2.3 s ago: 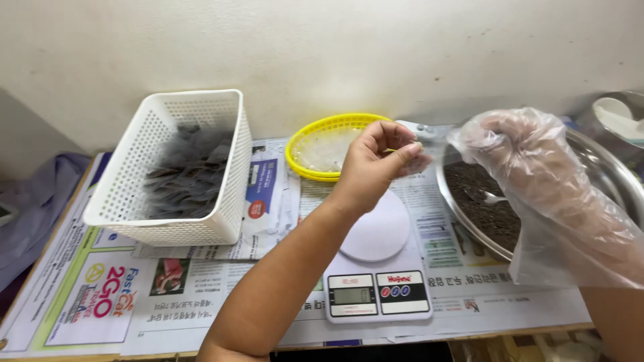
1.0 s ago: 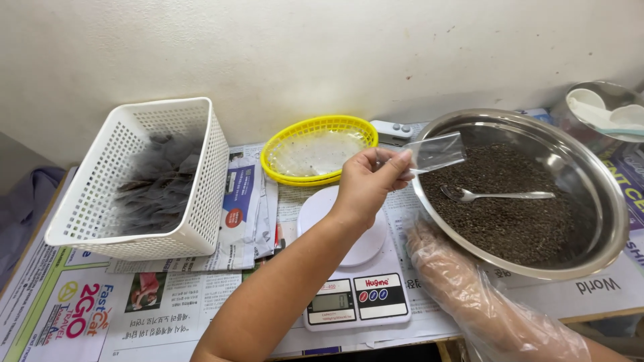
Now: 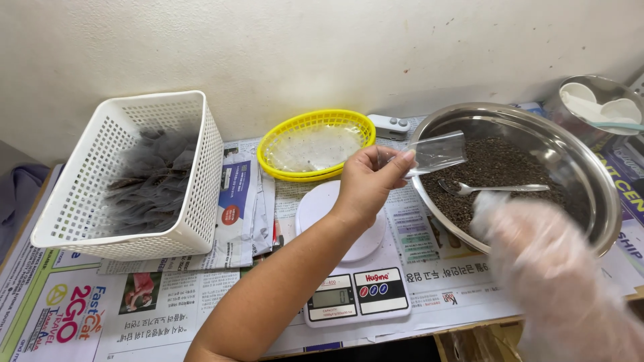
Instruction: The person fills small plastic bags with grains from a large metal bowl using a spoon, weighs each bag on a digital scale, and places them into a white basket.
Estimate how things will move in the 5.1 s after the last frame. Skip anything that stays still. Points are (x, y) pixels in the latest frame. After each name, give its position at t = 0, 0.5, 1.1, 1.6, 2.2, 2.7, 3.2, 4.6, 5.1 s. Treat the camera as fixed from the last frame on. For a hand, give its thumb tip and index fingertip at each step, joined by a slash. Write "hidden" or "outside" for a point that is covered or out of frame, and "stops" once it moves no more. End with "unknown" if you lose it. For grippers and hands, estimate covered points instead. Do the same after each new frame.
small clear plastic bag: (436, 154) (436, 162) (405, 166) (417, 166) (447, 163) (449, 167) (426, 180) (432, 195) (431, 193)
metal spoon: (495, 188) (486, 186) (502, 157) (512, 164) (512, 146) (479, 146) (473, 139) (499, 159) (476, 166)
left hand: (411, 153)/(404, 160) (413, 161)/(405, 174) (386, 165)/(379, 176) (400, 163)/(395, 172) (428, 162)/(419, 172) (440, 195)/(443, 175) (427, 199)/(436, 177) (432, 223)/(437, 211) (432, 221)/(439, 205)
right hand: (494, 233)/(482, 214) (511, 175)/(503, 183) (514, 156)/(510, 153) (512, 162)/(507, 159) (519, 146)/(510, 135) (479, 153)/(493, 120) (506, 137)/(501, 129) (521, 158)/(510, 147) (513, 139)/(504, 134)

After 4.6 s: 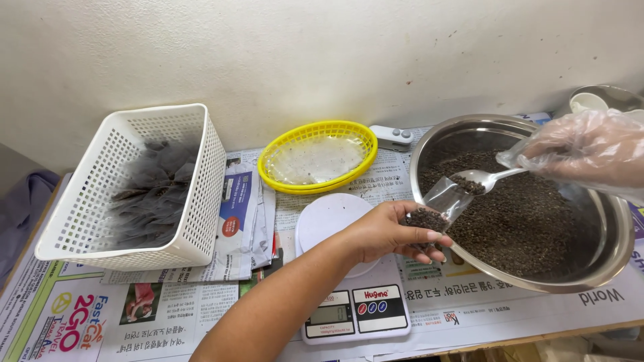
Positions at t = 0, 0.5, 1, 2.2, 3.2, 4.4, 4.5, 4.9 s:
small clear plastic bag: (437, 209) (435, 207) (429, 213) (338, 217) (349, 233) stops
metal spoon: (506, 174) (482, 181) (476, 182) (487, 209) stops
left hand: (437, 238)/(442, 225) (437, 236)/(444, 219) (433, 228)/(440, 221) (343, 222)/(359, 207) (301, 200)/(301, 197) (336, 234)/(321, 202) (344, 245)/(328, 207) (347, 253)/(334, 207)
right hand: (530, 173)/(519, 160) (522, 154)/(513, 147) (504, 176)/(499, 169) (454, 171)/(456, 156) (352, 209)/(360, 215) (376, 194)/(366, 181) (379, 193)/(366, 182) (371, 187)/(369, 184)

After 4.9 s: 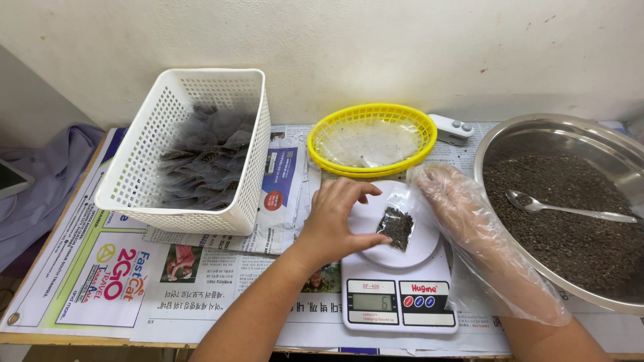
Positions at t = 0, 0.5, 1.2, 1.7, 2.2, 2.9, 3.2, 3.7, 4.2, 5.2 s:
small clear plastic bag: (396, 222) (397, 229) (512, 186) (550, 186) (537, 186) (535, 191) (559, 185) (454, 196) (403, 205) (400, 226)
left hand: (386, 241)/(378, 193) (393, 258)/(388, 199) (507, 190)/(497, 157) (438, 190)/(419, 146) (409, 192)/(389, 153) (399, 200)/(386, 163) (420, 209)/(416, 181) (443, 229)/(423, 201) (392, 217)/(393, 198) (347, 191)/(350, 181)
right hand: (419, 177)/(413, 173) (404, 196)/(410, 202) (510, 208)/(511, 188) (561, 203)/(560, 183) (550, 203)/(547, 189) (545, 206)/(546, 197) (559, 204)/(565, 187) (453, 202)/(453, 187) (429, 188)/(422, 168) (411, 194)/(418, 186)

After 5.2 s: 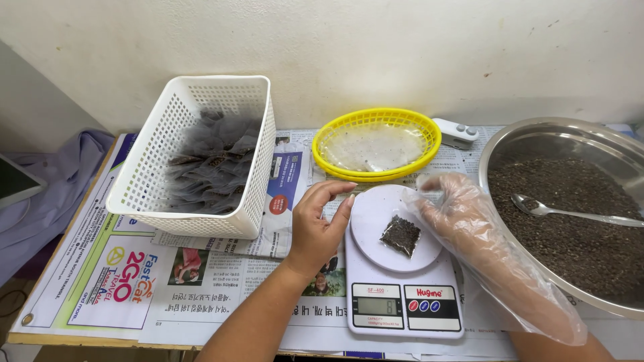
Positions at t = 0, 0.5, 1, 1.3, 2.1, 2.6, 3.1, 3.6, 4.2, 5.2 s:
small clear plastic bag: (404, 230) (404, 230) (404, 230) (402, 234) (496, 188) (496, 192) (499, 187) (498, 190) (462, 216) (400, 226)
left hand: (350, 196)/(353, 185) (354, 199)/(358, 190) (399, 259)/(387, 227) (400, 258)/(388, 221) (478, 204)/(478, 204) (475, 206)/(470, 210) (483, 204)/(478, 200) (493, 211)/(484, 206) (481, 241)/(491, 215) (346, 204)/(344, 182)
right hand: (415, 199)/(422, 190) (431, 172)/(425, 174) (420, 177)/(418, 187) (409, 197)/(416, 207) (553, 182)/(538, 175) (550, 201)/(526, 175) (550, 200)/(533, 172) (597, 167)/(596, 143) (488, 205)/(485, 192) (407, 204)/(414, 183)

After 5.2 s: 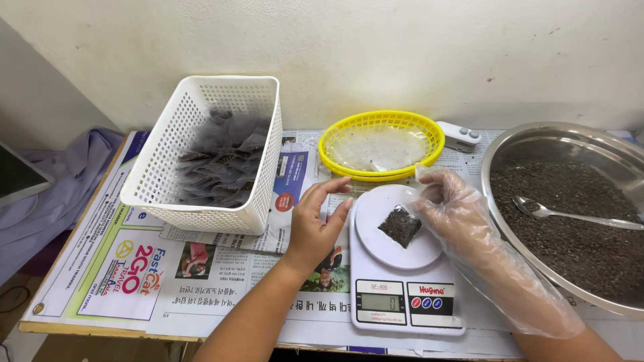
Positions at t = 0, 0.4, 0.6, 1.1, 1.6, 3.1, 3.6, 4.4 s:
small clear plastic bag: (401, 222) (402, 220) (402, 220) (402, 220) (412, 217) (501, 195) (497, 197) (453, 219)
left hand: (349, 199)/(347, 178) (353, 205)/(353, 184) (352, 205)/(354, 185) (376, 231)/(375, 218) (401, 243)/(402, 231) (470, 205)/(464, 208) (472, 209)/(466, 212) (448, 214)/(471, 199)
right hand: (408, 201)/(415, 181) (422, 186)/(425, 177) (431, 180)/(427, 173) (433, 184)/(426, 184) (431, 190)/(427, 195) (541, 205)/(522, 171) (539, 207)/(518, 182) (531, 190)/(521, 168)

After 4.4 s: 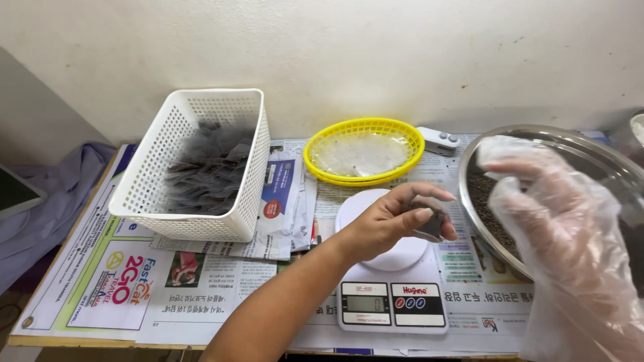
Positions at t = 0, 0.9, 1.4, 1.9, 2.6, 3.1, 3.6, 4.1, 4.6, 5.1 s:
small clear plastic bag: (431, 219) (390, 222) (387, 224) (387, 224) (387, 231) (384, 223) (379, 236) stops
left hand: (426, 215)/(448, 200) (346, 189)/(350, 173) (345, 189)/(348, 178) (346, 192)/(350, 184) (377, 240)/(375, 220) (382, 236)/(373, 204) (374, 223)/(366, 192) (355, 201)/(353, 185) (359, 205)/(355, 186) (376, 230)/(364, 190)
right hand: (497, 189)/(489, 169) (402, 201)/(413, 192) (403, 196)/(419, 176) (411, 187)/(418, 178) (407, 200)/(412, 203) (389, 225)/(396, 214) (396, 210)/(398, 209) (403, 200)/(412, 185) (409, 188)/(412, 178) (420, 203)/(416, 187)

